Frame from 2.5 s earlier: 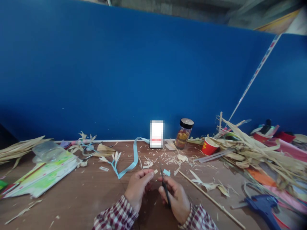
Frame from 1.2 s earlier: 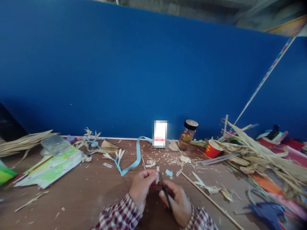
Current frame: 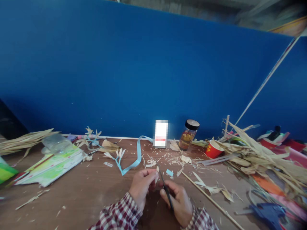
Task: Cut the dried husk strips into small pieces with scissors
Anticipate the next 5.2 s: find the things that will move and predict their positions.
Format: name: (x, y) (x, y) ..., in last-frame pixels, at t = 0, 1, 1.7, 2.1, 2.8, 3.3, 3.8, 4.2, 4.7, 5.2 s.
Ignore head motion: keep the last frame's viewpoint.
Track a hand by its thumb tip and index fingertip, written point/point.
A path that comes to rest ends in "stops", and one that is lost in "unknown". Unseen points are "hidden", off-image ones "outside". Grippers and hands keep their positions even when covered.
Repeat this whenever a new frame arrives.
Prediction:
pale dried husk strip: (157, 174) (156, 173) (156, 170) (157, 172) (157, 174) (157, 173) (157, 173) (156, 171) (158, 166) (207, 179)
left hand: (159, 172)/(158, 174) (159, 170)/(156, 175) (158, 169)/(158, 172) (160, 170)/(159, 174) (160, 171)/(159, 174) (160, 171)/(159, 174) (160, 170)/(159, 175) (159, 170)/(158, 175) (161, 168)/(158, 165) (205, 178)/(205, 180)
right hand: (161, 190)/(158, 189) (162, 188)/(159, 185) (161, 191)/(158, 185) (160, 195)/(158, 186) (159, 195)/(157, 187) (159, 194)/(157, 187) (160, 191)/(157, 187) (162, 188)/(159, 185) stops

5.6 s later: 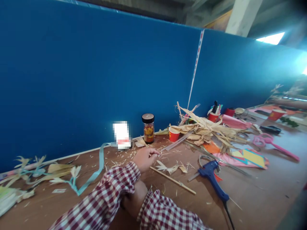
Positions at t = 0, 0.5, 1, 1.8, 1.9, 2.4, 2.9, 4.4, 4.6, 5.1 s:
black scissors: (127, 182) (131, 179) (132, 175) (130, 177) (130, 178) (127, 184) (125, 184) (124, 185) (124, 186) (122, 187)
small dried husk piece: hidden (110, 172) (109, 172) (110, 171) (108, 170) (113, 175) (110, 179) (109, 182) (112, 179) (111, 180)
left hand: (157, 155)/(161, 157) (90, 172)/(95, 169) (111, 175)/(113, 176) (112, 171)/(114, 171) (111, 172)/(113, 172) (117, 177)/(119, 175) (116, 179)/(119, 180) stops
right hand: (122, 192)/(121, 189) (124, 178)/(126, 176) (126, 176)/(128, 174) (124, 178)/(126, 175) (123, 179)/(125, 175) (121, 185)/(122, 180) (118, 189)/(121, 182) (116, 193)/(119, 181) (116, 191)/(119, 182) (114, 190)/(116, 186)

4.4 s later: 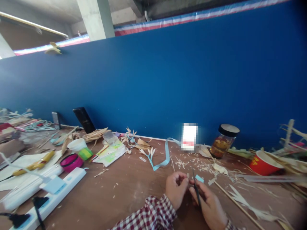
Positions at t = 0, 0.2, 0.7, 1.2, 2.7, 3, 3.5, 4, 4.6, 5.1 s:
small dried husk piece: (188, 176) (190, 176) (191, 176) (191, 175) (186, 170) stops
left hand: (189, 177)/(189, 179) (190, 177)/(190, 180) (190, 178)/(190, 179) (190, 177)/(190, 180) (185, 174)/(184, 174) (185, 172)/(184, 173) (185, 173)/(185, 175) stops

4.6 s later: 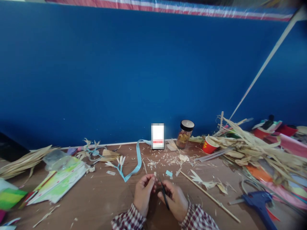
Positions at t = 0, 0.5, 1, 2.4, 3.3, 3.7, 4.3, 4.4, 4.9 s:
right hand: (159, 193)/(157, 186) (158, 193)/(157, 186) (159, 193)/(157, 186) (159, 194)/(157, 186) (159, 193)/(157, 186) (158, 191)/(158, 186) (161, 187)/(162, 180) (160, 189)/(161, 182) (159, 197)/(157, 189)

